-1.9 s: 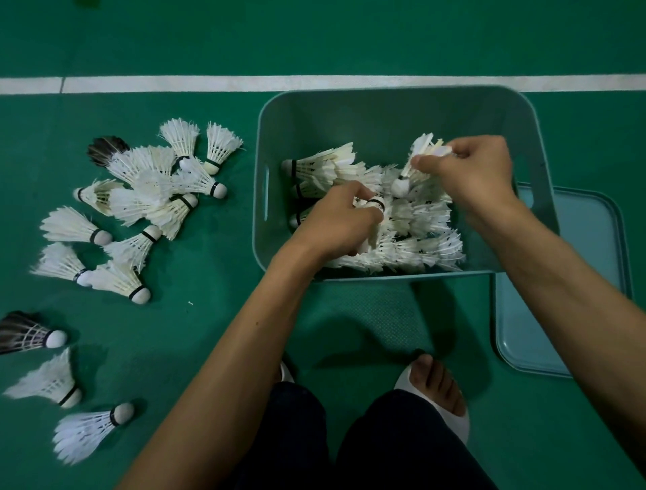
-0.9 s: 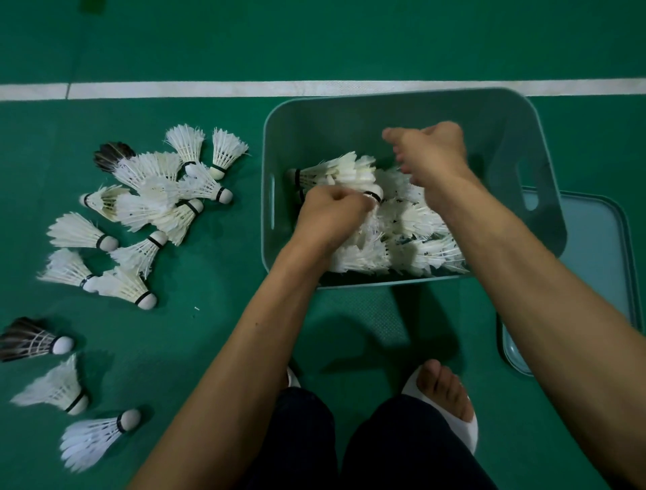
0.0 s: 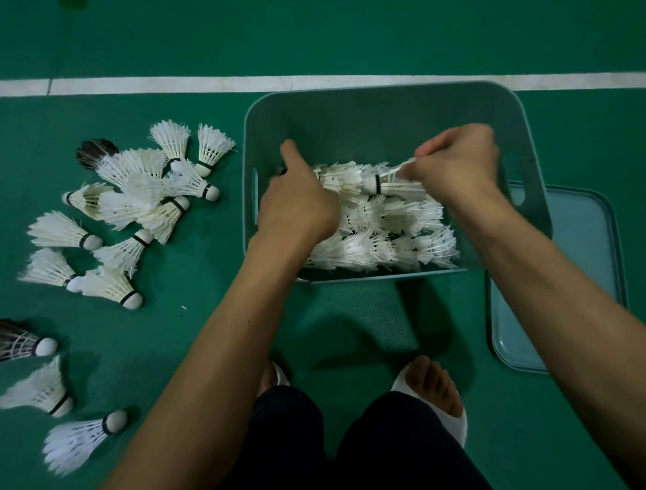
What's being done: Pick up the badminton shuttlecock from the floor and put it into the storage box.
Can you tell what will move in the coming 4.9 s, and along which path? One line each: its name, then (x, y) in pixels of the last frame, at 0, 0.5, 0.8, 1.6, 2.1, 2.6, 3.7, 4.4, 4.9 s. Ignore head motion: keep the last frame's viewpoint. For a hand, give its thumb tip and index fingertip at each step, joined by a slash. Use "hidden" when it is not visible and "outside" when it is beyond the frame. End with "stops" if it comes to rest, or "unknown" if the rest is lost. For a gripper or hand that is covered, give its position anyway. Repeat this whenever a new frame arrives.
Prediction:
white feather shuttlecock: (394, 183) (364, 179) (361, 168) (353, 166) (354, 164) hidden hidden hidden hidden
white feather shuttlecock: (111, 286) (111, 286) (111, 286) (111, 286) (111, 286) hidden (115, 196) (381, 229) (353, 223)
white feather shuttlecock: (124, 253) (124, 253) (124, 253) (124, 253) (124, 253) (124, 253) (90, 140) (391, 209) (363, 206)
white feather shuttlecock: (165, 217) (165, 217) (165, 217) (165, 217) (165, 217) (165, 217) (160, 139) (414, 150) (382, 157)
left hand: (319, 201)/(292, 140) (313, 188)/(308, 171) (318, 200)/(295, 160) (321, 191)/(304, 147) (297, 185)/(294, 127) (125, 265)/(94, 251) (83, 148)/(122, 161) (388, 194)/(382, 224) (364, 196)/(345, 217)
right hand: (404, 171)/(415, 161) (366, 169)/(379, 158) (373, 159)/(366, 147) (348, 164)/(363, 158) (389, 140)/(395, 141) (184, 218)/(190, 189) (141, 217)/(156, 141) (436, 120)/(429, 144) (399, 145)/(407, 147)

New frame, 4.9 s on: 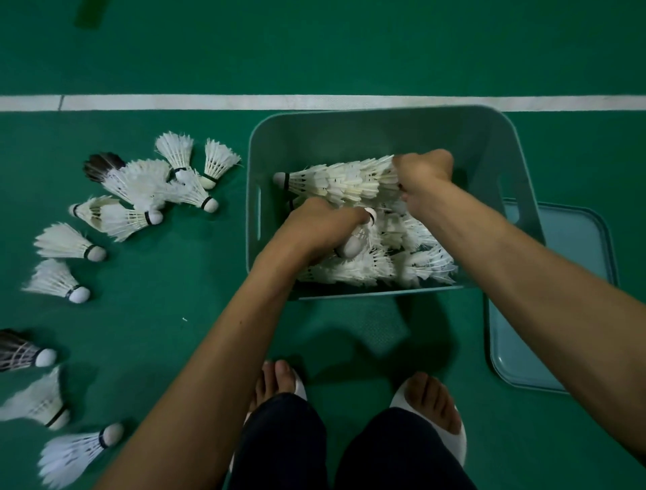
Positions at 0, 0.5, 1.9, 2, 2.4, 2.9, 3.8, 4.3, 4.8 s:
white feather shuttlecock: (355, 238) (356, 242) (367, 256) (358, 259) (366, 238) (392, 240) (420, 178) (422, 178) hidden
white feather shuttlecock: (365, 222) (365, 221) (422, 174) (408, 175) (405, 176) hidden hidden hidden hidden
left hand: (366, 212)/(348, 232) (365, 213)/(352, 229) (403, 241)/(364, 221) (389, 249)/(357, 221) (388, 224)/(360, 203) (419, 236)/(388, 189) (346, 221)/(319, 180) (348, 219)/(322, 174) (252, 212)/(243, 194)
right hand: (400, 163)/(407, 165) (387, 155)/(398, 168) (431, 173)/(437, 158) (417, 171)/(412, 164) (418, 159)/(417, 156) (404, 219)/(401, 221) (422, 170)/(423, 165) (435, 165)/(433, 164) (327, 138)/(330, 198)

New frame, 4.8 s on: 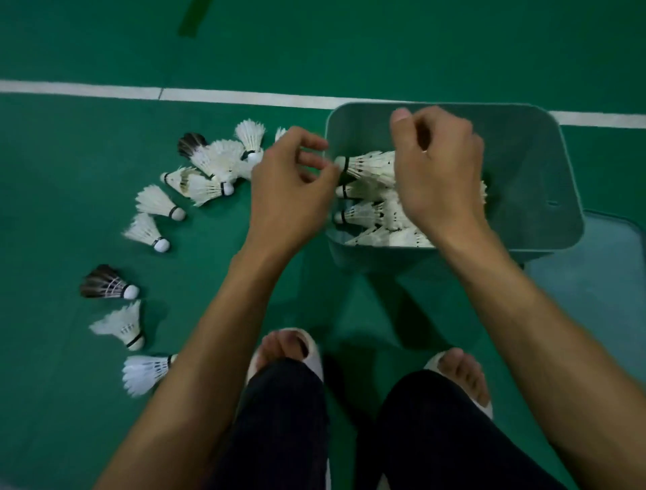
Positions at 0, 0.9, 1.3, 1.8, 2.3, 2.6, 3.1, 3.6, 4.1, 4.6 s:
black feather shuttlecock: (107, 284) (107, 284) (107, 284) (202, 284) (223, 250) (217, 195) hidden hidden hidden hidden
white feather shuttlecock: (121, 324) (198, 283) (209, 292) (209, 292) (245, 248) (240, 177) (425, 187) (419, 194) (429, 198) (410, 193)
bluish-white shuttlecock: (146, 373) (146, 373) (205, 338) (230, 299) (262, 228) (295, 154) (503, 142) (499, 146) (496, 149) (480, 174)
left hand: (331, 165)/(325, 152) (196, 313)/(200, 309) (153, 282)/(81, 281) (197, 304)/(209, 280) (239, 257)/(237, 259) (257, 182)/(243, 198) (432, 209)/(403, 206) (424, 220)/(397, 214) (430, 229)/(403, 217) (414, 222)/(388, 215)
right hand: (402, 106)/(399, 151) (232, 301)/(236, 288) (225, 345)/(200, 329) (244, 313)/(236, 292) (249, 255)/(257, 262) (313, 138)/(313, 151) (525, 141)/(525, 140) (513, 151)/(519, 139) (513, 144)/(519, 139) (482, 158)/(481, 158)

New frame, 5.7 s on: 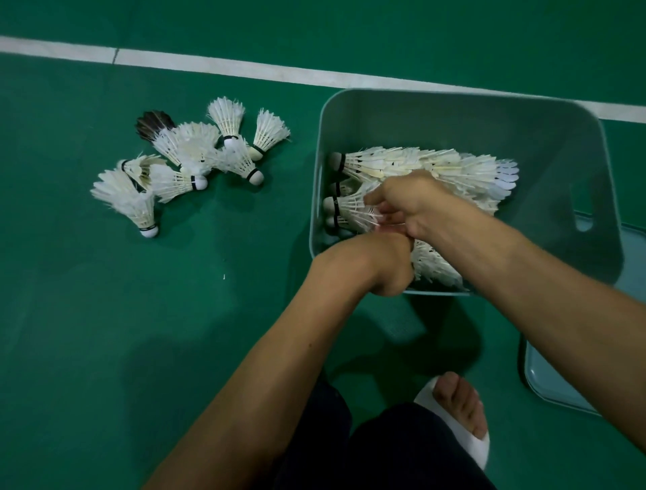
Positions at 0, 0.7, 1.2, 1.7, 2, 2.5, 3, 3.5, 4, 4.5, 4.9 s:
white feather shuttlecock: (114, 188) (114, 188) (114, 188) (114, 188) (114, 188) (114, 188) (110, 189) (188, 248) (166, 186) (386, 170) (372, 170)
white feather shuttlecock: (140, 212) (140, 212) (140, 212) (140, 212) (140, 212) (140, 212) (132, 196) (211, 270) (213, 320) stops
black feather shuttlecock: hidden (422, 248) (440, 200) (391, 215) stops
white feather shuttlecock: (237, 162) (237, 162) (237, 162) (237, 162) (237, 162) (237, 162) (235, 157) (251, 211) (265, 187) (478, 179) (421, 203)
white feather shuttlecock: (196, 155) (196, 155) (196, 155) (196, 155) (196, 155) (196, 155) (196, 155) (208, 218) (217, 227) (402, 218) (389, 210)
left hand: (394, 263)/(399, 248) (412, 247)/(421, 214) (433, 220)/(444, 153) (369, 229)/(363, 199) (368, 228)/(365, 202) (221, 206)/(219, 195) (147, 217)/(114, 178) (202, 239)/(185, 249) (202, 198)/(182, 215) (417, 185)/(392, 196) (395, 172)/(370, 193)
right hand: (366, 208)/(374, 200) (435, 191)/(440, 206) (442, 203)/(452, 210) (397, 200)/(396, 203) (388, 192)/(394, 197) (279, 172)/(275, 197) (222, 232)/(219, 201) (242, 225)/(259, 225) (218, 241)/(234, 197) (488, 187)/(494, 210) (439, 194)/(445, 193)

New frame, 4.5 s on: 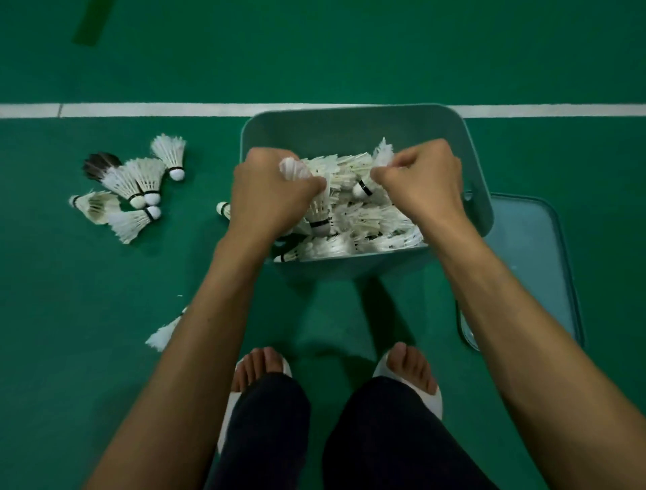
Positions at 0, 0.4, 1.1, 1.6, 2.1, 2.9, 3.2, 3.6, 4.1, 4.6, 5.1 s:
white feather shuttlecock: (296, 171) (286, 173) (306, 183) (299, 193) (313, 184) (380, 194) (365, 203) (360, 207) hidden hidden hidden
white feather shuttlecock: (168, 333) (168, 333) (168, 333) (168, 333) (168, 333) (168, 333) (168, 333) (168, 333) (180, 305) (208, 284) (226, 301)
white feather shuttlecock: (373, 170) (345, 200) (339, 203) (333, 206) hidden hidden hidden hidden hidden hidden hidden
white feather shuttlecock: (319, 209) (308, 204) (342, 210) (374, 200) (364, 209) hidden hidden hidden hidden hidden hidden
left hand: (320, 178)/(303, 190) (303, 171)/(286, 191) (330, 183)/(317, 197) (301, 181)/(297, 177) (312, 207)/(307, 156) (312, 237)/(301, 197) (311, 233)/(307, 199) (298, 198)/(297, 178) (196, 301)/(187, 311) (204, 276)/(217, 291) (167, 245)/(138, 216)
right hand: (379, 174)/(385, 190) (355, 189)/(362, 188) (353, 196)/(337, 181) (390, 191)/(392, 200) (363, 177)/(370, 194) (397, 184)/(401, 189) (362, 195)/(369, 199) (385, 164)/(384, 181) (212, 320)/(211, 330) (227, 304)/(236, 285) (233, 313)/(232, 299)

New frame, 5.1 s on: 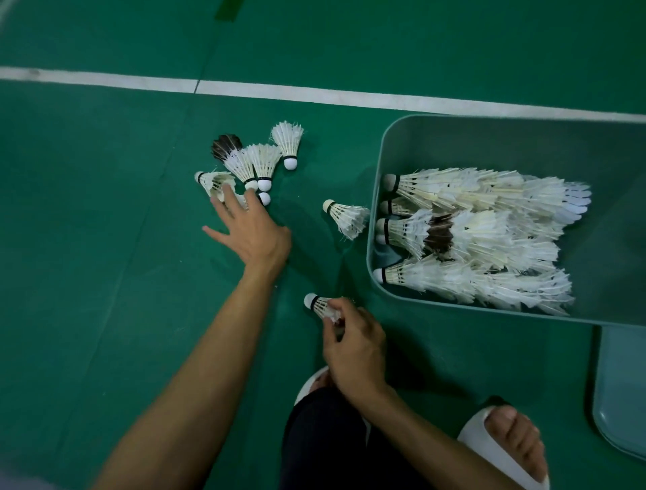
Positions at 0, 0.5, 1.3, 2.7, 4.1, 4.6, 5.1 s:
white feather shuttlecock: (325, 308) (346, 282) (333, 311) hidden hidden hidden hidden
white feather shuttlecock: (346, 217) (346, 217) (307, 255) (541, 215) (548, 233) (538, 246) (538, 246)
white feather shuttlecock: (247, 200) (328, 201) (286, 223) (514, 186) (509, 210) (579, 211) (564, 241)
left hand: (273, 235)/(253, 202) (343, 202)/(339, 207) (307, 215)/(297, 238) (537, 176)/(516, 187) (482, 204)/(482, 201) (538, 218)/(522, 212) (431, 255)/(412, 206)
right hand: (326, 319)/(327, 304) (335, 301)/(333, 286) (329, 319)/(326, 301) (580, 180)/(560, 222) (569, 227)/(555, 227) (590, 206)/(585, 225) (583, 239)/(577, 245)

